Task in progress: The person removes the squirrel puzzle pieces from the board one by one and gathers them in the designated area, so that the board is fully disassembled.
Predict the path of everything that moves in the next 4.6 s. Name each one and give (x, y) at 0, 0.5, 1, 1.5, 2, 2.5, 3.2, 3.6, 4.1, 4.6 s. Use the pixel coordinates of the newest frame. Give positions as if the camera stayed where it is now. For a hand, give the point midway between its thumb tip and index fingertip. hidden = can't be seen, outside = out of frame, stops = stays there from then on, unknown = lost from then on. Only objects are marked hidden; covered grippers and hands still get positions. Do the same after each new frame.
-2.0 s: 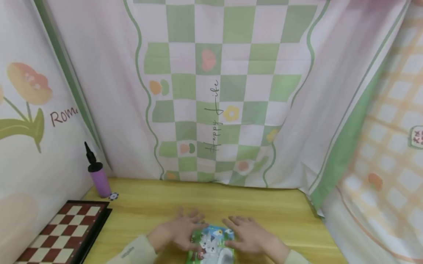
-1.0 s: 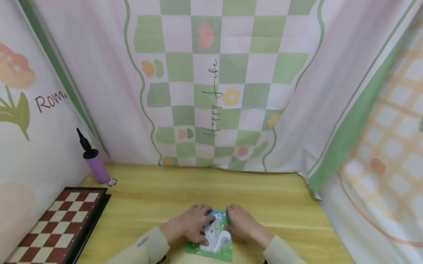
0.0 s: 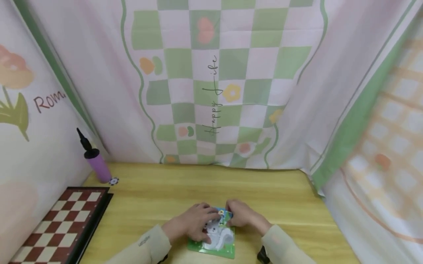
puzzle piece with flower, sky and green trees: (226, 216) (233, 209) (251, 204) (246, 204) stops
right hand: (235, 220) (243, 208) (259, 201) (256, 199) (246, 198) (223, 215) (224, 217) (221, 215) (225, 213) (224, 213)

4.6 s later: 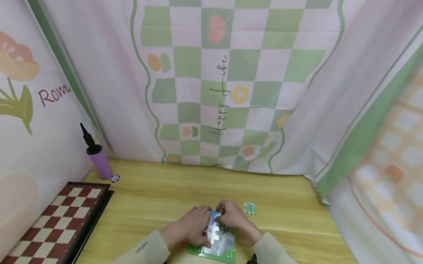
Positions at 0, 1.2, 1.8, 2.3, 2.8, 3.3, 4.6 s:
blue puzzle piece with squirrel ears: (215, 216) (214, 215) (214, 214) (215, 215) (242, 197) (263, 206) (264, 206)
left hand: (221, 229) (220, 229) (219, 229) (215, 233) (214, 234) (214, 235) (214, 224)
right hand: (226, 216) (223, 217) (223, 217) (224, 217) (253, 197) (273, 204) (218, 210)

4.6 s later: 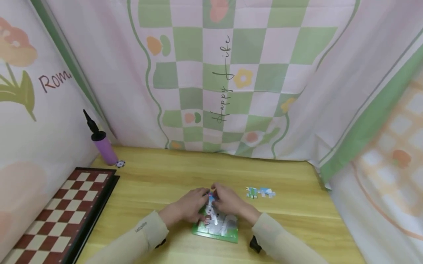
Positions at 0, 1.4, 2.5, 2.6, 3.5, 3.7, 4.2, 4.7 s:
green foliage corner puzzle piece: hidden (204, 198) (205, 198) (205, 198) (205, 199) (205, 200) (204, 201) (229, 178)
right hand: (221, 195) (216, 201) (214, 200) (214, 200) (213, 202) (214, 202) (212, 202) (237, 181)

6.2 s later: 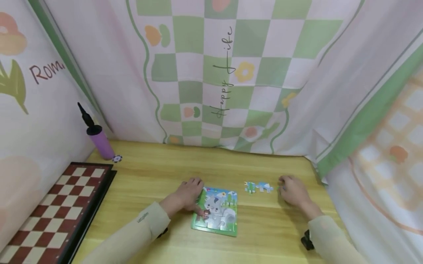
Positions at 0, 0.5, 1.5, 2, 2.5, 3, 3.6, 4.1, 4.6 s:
puzzle piece with white squirrel tail: (229, 213) hidden hidden hidden (224, 210) (225, 206) (231, 203) (251, 203) (249, 202)
left hand: (214, 199) (214, 199) (219, 208) (221, 214) (224, 218) stops
right hand: (287, 185) (235, 203) (230, 211) (230, 211) (228, 209) (231, 210) (239, 203) (258, 201) (256, 200)

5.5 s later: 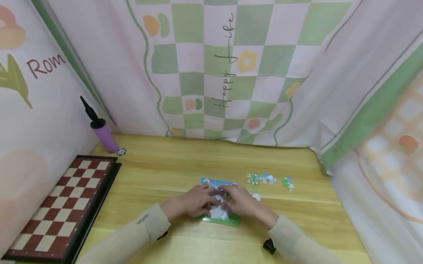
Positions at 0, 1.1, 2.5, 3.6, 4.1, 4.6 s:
puzzle piece with gray squirrel face: (217, 200) (217, 200) (218, 196) (272, 194) stops
left hand: (226, 210) (216, 205) stops
right hand: (229, 197) (224, 198) (224, 197) (276, 193) (276, 194) (243, 190)

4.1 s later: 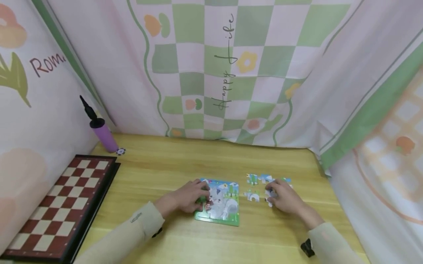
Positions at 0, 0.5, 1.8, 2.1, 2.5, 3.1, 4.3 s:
left hand: (215, 205) (215, 206) (213, 198) stops
right hand: (275, 194) (242, 190) (217, 199) (214, 197) (213, 202) (212, 198) (215, 203)

